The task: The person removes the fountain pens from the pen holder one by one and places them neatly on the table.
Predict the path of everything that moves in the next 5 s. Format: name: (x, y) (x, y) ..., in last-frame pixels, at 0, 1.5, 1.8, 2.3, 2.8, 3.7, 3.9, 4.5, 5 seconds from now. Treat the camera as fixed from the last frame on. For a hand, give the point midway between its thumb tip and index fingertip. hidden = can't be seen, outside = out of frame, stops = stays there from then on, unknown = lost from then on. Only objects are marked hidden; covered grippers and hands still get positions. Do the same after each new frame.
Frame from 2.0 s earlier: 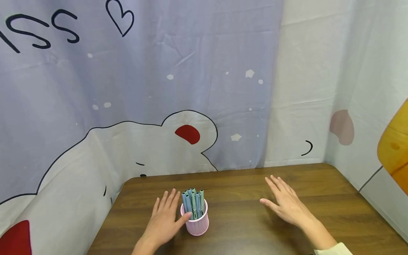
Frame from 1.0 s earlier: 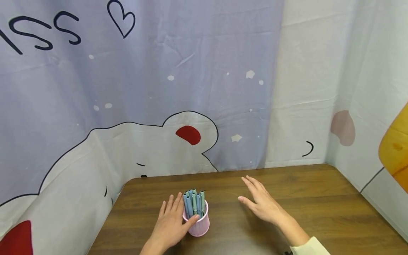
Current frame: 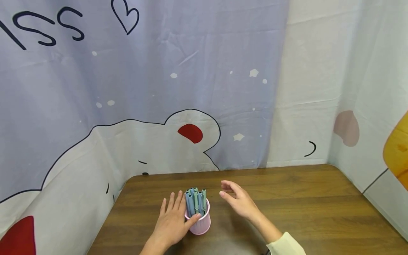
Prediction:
green fountain pen: (205, 203) (205, 203) (205, 203) (203, 206) (204, 201) (210, 190) (213, 190) (220, 197) (221, 205)
right hand: (218, 186) (202, 192) (200, 192) (198, 194) (201, 189) (208, 174) (210, 173) (217, 178) (217, 184)

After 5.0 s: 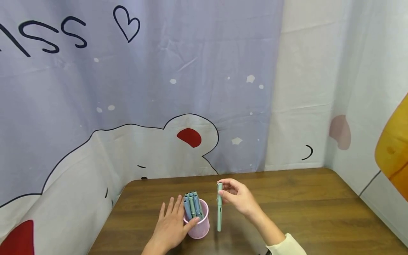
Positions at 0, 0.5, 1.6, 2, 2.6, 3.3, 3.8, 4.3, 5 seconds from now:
green fountain pen: (219, 208) (219, 213) (218, 223) (217, 225) stops
right hand: (215, 187) (215, 192) (214, 202) (212, 205) (212, 205) (213, 208) (213, 209) (213, 209) (211, 202)

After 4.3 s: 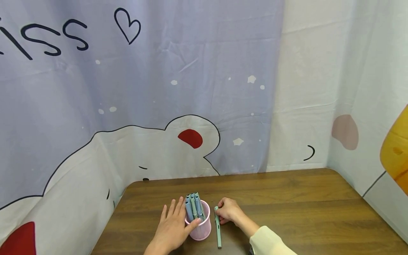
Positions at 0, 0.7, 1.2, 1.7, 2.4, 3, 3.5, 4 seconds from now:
right hand: (215, 210) (213, 203) (208, 196) (203, 196) (199, 197) (197, 198) stops

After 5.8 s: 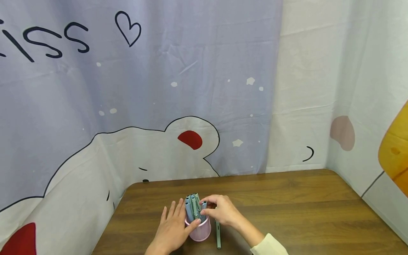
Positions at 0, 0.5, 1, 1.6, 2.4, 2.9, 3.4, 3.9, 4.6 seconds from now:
blue fountain pen: (203, 215) (204, 210) (204, 205) (208, 200) (219, 200) (224, 207) (227, 211) (229, 215) (229, 221)
right hand: (198, 207) (201, 198) (202, 191) (207, 184) (216, 181) (219, 185) (222, 190) (224, 193) (224, 200)

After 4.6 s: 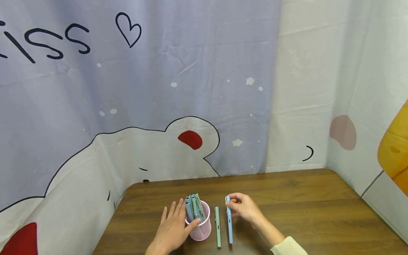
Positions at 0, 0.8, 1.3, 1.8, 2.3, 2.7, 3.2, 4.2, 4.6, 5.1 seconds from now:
right hand: (224, 200) (223, 206) (224, 208) (223, 209) (224, 208) (224, 204) (219, 198) (203, 191) (199, 193) (197, 194)

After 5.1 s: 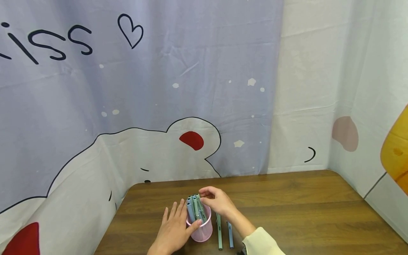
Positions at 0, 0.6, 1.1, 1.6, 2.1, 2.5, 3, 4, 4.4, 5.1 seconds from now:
green fountain pen: (202, 208) (203, 210) (203, 210) (204, 204) (210, 198) (218, 201) (228, 203) (243, 212) (247, 217) (247, 224)
right hand: (198, 195) (196, 197) (198, 196) (200, 188) (207, 182) (214, 183) (223, 184) (238, 191) (241, 194) (240, 201)

